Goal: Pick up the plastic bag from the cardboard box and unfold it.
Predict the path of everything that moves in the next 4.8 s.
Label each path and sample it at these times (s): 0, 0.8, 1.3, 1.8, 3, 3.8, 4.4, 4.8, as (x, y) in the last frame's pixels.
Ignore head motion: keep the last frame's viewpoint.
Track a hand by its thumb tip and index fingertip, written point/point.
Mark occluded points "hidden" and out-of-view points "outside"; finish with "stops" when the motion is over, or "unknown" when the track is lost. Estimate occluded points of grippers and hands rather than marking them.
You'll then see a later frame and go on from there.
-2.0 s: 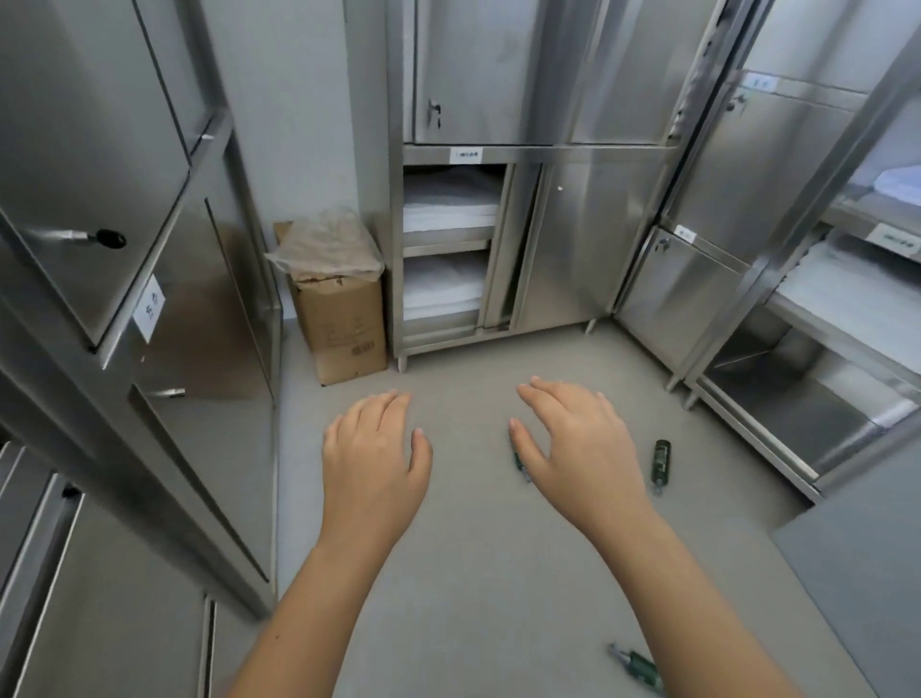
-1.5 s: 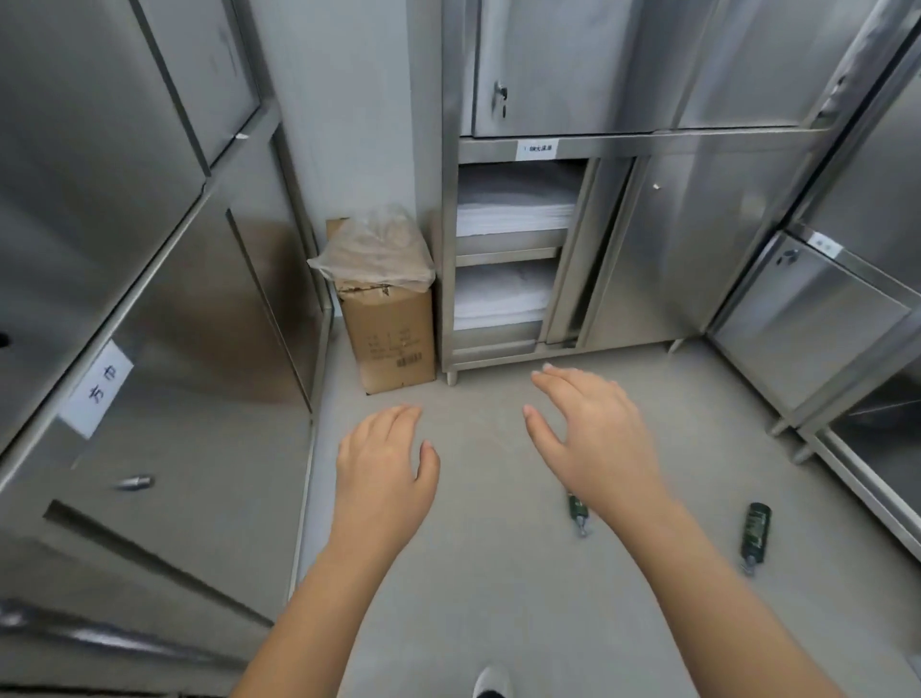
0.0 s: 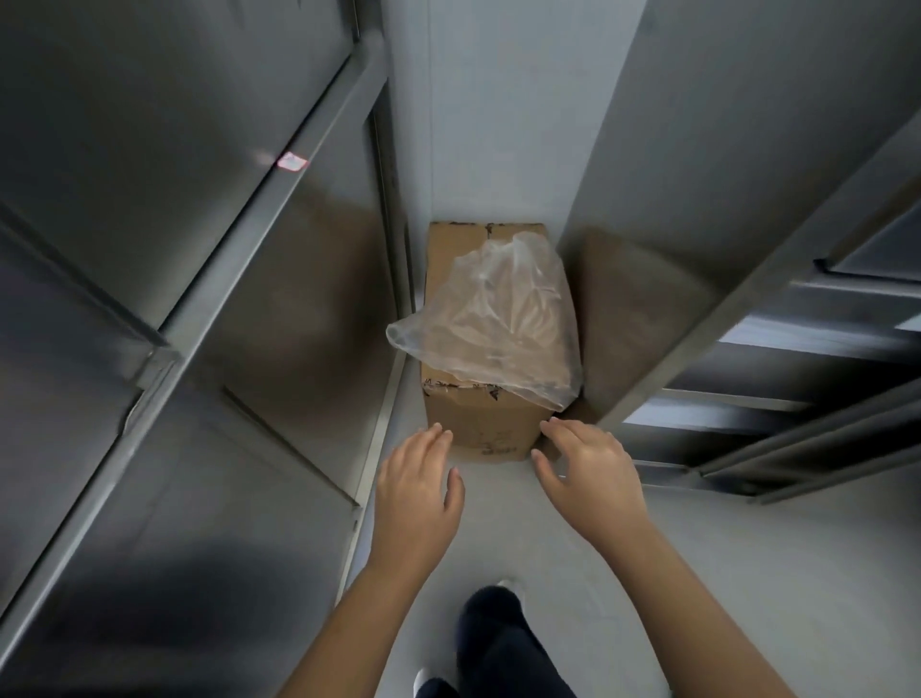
clear plastic bag: (497, 319) (497, 319) (502, 313) (510, 285) (521, 420) (527, 495) (618, 663) outside
left hand: (454, 469)/(449, 442) (387, 358)/(385, 339) (398, 348)/(400, 344) (446, 294)/(446, 301) (518, 236)/(532, 234) (491, 337)/(502, 338) (661, 499)/(669, 509) outside
right hand: (539, 462)/(546, 437) (454, 347)/(460, 345) (458, 340)/(463, 338) (482, 322)/(490, 316) (622, 439)/(619, 436) (703, 509)/(700, 520) outside outside

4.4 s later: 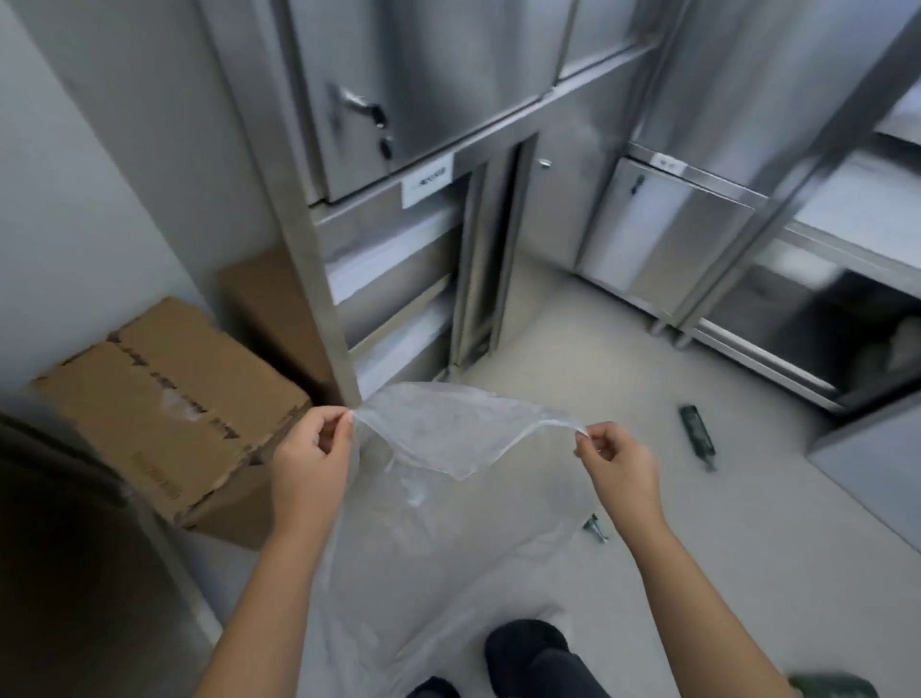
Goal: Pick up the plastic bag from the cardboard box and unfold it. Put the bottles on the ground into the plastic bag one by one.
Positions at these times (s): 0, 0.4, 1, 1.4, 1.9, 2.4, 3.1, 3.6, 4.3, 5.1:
clear plastic bag: (453, 525) (607, 530) (851, 550) (814, 476) (675, 353) (611, 348) (604, 423) (606, 443) (605, 452) (603, 452)
green pump bottle: (583, 524) (583, 524) (583, 524) (583, 524) (583, 524) (583, 524) (583, 524) (583, 524) (583, 524) (569, 502)
left hand: (345, 417)/(355, 417) (557, 412)/(562, 414) (780, 422)/(784, 424) (747, 368)/(761, 371) (650, 275)/(655, 277) (599, 301)/(604, 303) (615, 385)/(612, 386) (609, 426)/(609, 428) (612, 449)/(613, 451) (604, 444)/(604, 447)
right hand: (578, 434)/(577, 442) (766, 489)/(766, 499) outside outside (757, 346)/(752, 347) (670, 340)/(670, 338) (657, 429)/(655, 428) (647, 474)/(648, 473) (600, 514)/(607, 509) (578, 519)/(586, 505)

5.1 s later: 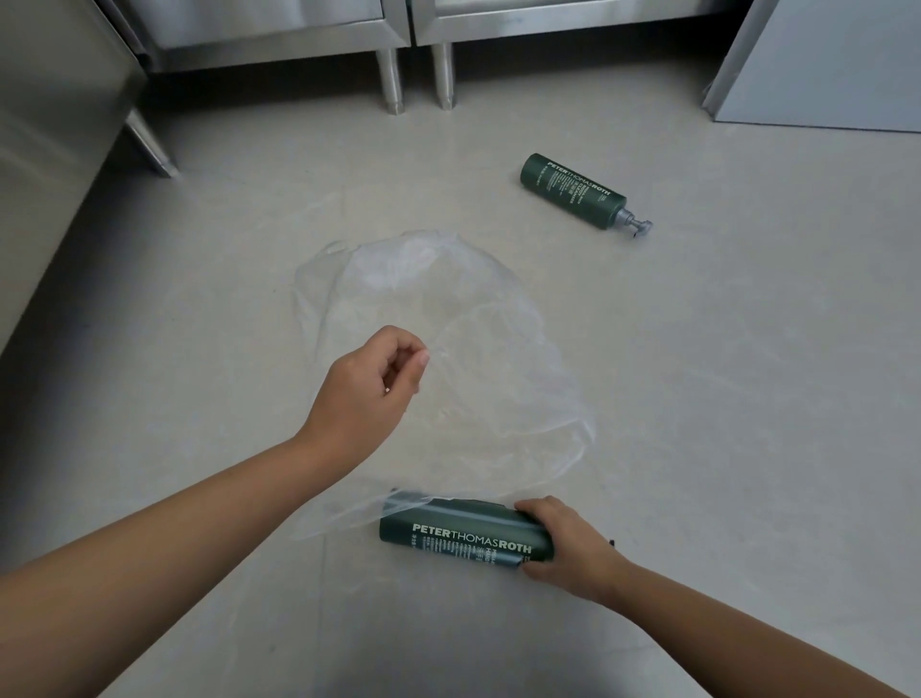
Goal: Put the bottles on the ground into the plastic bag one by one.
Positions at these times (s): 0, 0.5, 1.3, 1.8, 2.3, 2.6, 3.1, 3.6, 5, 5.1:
clear plastic bag: (446, 367) (463, 372) (484, 382) (522, 404) (554, 439) (554, 439) (568, 454) (571, 458) hidden hidden
green pump bottle: (475, 531) (514, 536) (644, 474) (554, 407) (519, 417) (524, 422) (553, 432) (553, 432) outside hidden
left hand: (421, 352)/(424, 361) (456, 320)/(459, 331) (550, 303)/(548, 312) (557, 273)/(559, 282) (553, 293)/(556, 301) (557, 295)/(563, 307) (612, 317)/(619, 328) (614, 312)/(622, 322) unknown
right hand: (518, 559)/(510, 500) (564, 552)/(544, 494) (689, 527)/(693, 468) (558, 440)/(572, 400) (518, 435)/(535, 402) (518, 446)/(531, 409) (585, 510)/(581, 469) (700, 554)/(709, 539) outside unknown

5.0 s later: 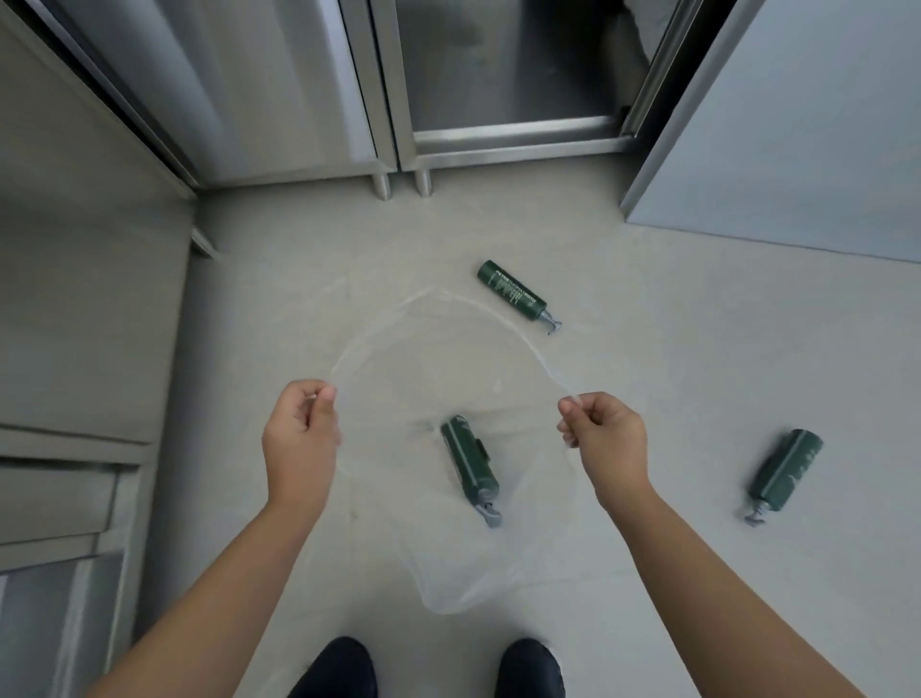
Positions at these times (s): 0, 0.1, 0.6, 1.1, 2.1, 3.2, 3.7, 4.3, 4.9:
clear plastic bag: (453, 446) (468, 442) (590, 364) (501, 210) (470, 245) (499, 266) (494, 268) (504, 271) (503, 274)
green pump bottle: (471, 463) (501, 475) (623, 411) (519, 226) (465, 279) stops
green pump bottle: (515, 292) (515, 292) (515, 292) (515, 292) (515, 292) (515, 292) (517, 292) (564, 285) (569, 261)
left hand: (323, 386)/(332, 396) (314, 375)/(325, 386) (387, 297)/(407, 300) (339, 167)/(352, 158) (452, 214)/(458, 220) (494, 238)/(497, 245) (482, 242)/(485, 249) (510, 238)/(513, 245) (521, 233)/(524, 240)
right hand: (565, 399)/(562, 412) (589, 377)/(589, 391) (720, 294)/(732, 305) (584, 149)/(584, 152) (501, 237)/(502, 240) (541, 306)/(544, 292) (532, 311)/(535, 299) (577, 307)/(578, 299) (585, 281)/(583, 268)

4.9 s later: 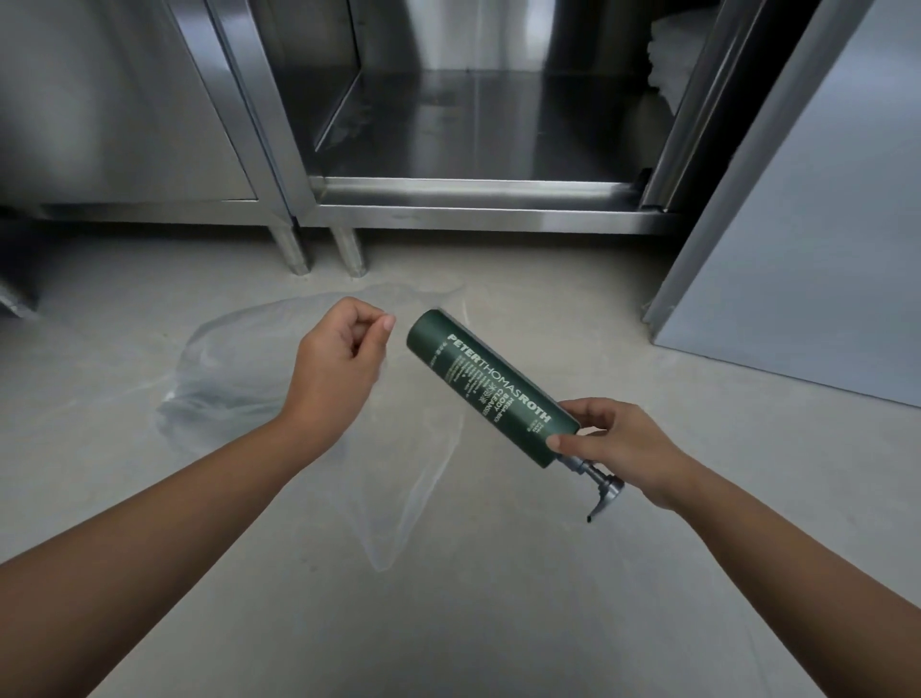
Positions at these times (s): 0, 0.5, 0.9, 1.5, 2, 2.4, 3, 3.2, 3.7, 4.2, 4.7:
clear plastic bag: (324, 403) (301, 384) (259, 380) (223, 387) (279, 398) (317, 394) (308, 396) (301, 398) (348, 395) (586, 411) outside
green pump bottle: (499, 393) (353, 393) (285, 405) (296, 415) (333, 410) (333, 410) (333, 410) (333, 410) (353, 404) (574, 463) outside
left hand: (388, 314)/(388, 329) (283, 302)/(282, 319) (212, 321)/(205, 337) (187, 331)/(180, 346) (276, 325)/(276, 339) (342, 321)/(340, 333) (322, 331)/(320, 342) (314, 330)/(313, 342) (374, 310)/(371, 324) (691, 361)/(689, 383) outside
right hand: (549, 443)/(547, 413) (403, 427)/(406, 409) (325, 417)/(344, 397) (357, 418)/(349, 401) (405, 445)/(395, 430) (468, 455)/(469, 441) (447, 449)/(462, 440) (447, 444)/(454, 435) (494, 422)/(481, 418) (760, 521)/(747, 509) outside

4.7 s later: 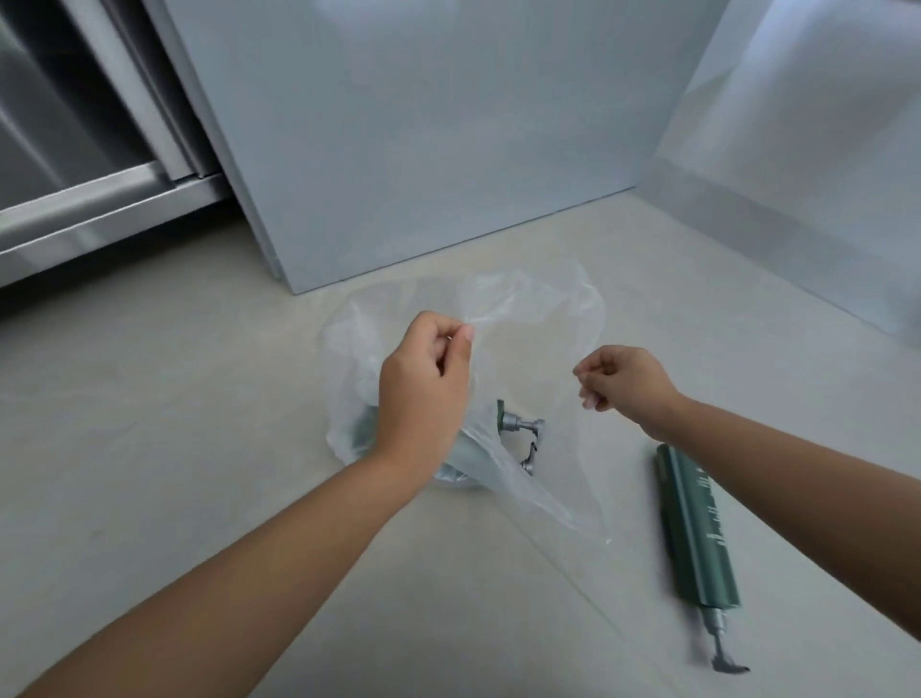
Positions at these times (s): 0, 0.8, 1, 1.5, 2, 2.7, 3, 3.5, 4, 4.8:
clear plastic bag: (468, 396) (559, 445) (558, 448) (549, 448) (548, 450) (547, 454) (551, 449) (574, 430) (570, 405) (589, 425)
green pump bottle: (698, 533) (698, 533) (698, 533) (699, 528) (699, 536) (738, 532) (676, 530) (563, 456) (502, 408) (523, 416)
left hand: (464, 324)/(468, 344) (598, 437)/(606, 458) (593, 440)/(600, 462) (581, 439)/(589, 457) (586, 437)/(592, 456) (566, 427)/(575, 444) (564, 418)/(573, 435) (521, 380)/(534, 398) (490, 367)/(499, 384) (482, 386)/(497, 404)
right hand: (590, 377)/(581, 378) (720, 509)/(716, 499) (726, 528)/(739, 513) (685, 559)/(717, 531) (693, 571)/(716, 541) (760, 591)/(752, 522) (702, 570)/(675, 502) (544, 481)/(528, 425) (478, 432)/(467, 384) (498, 420)/(488, 383)

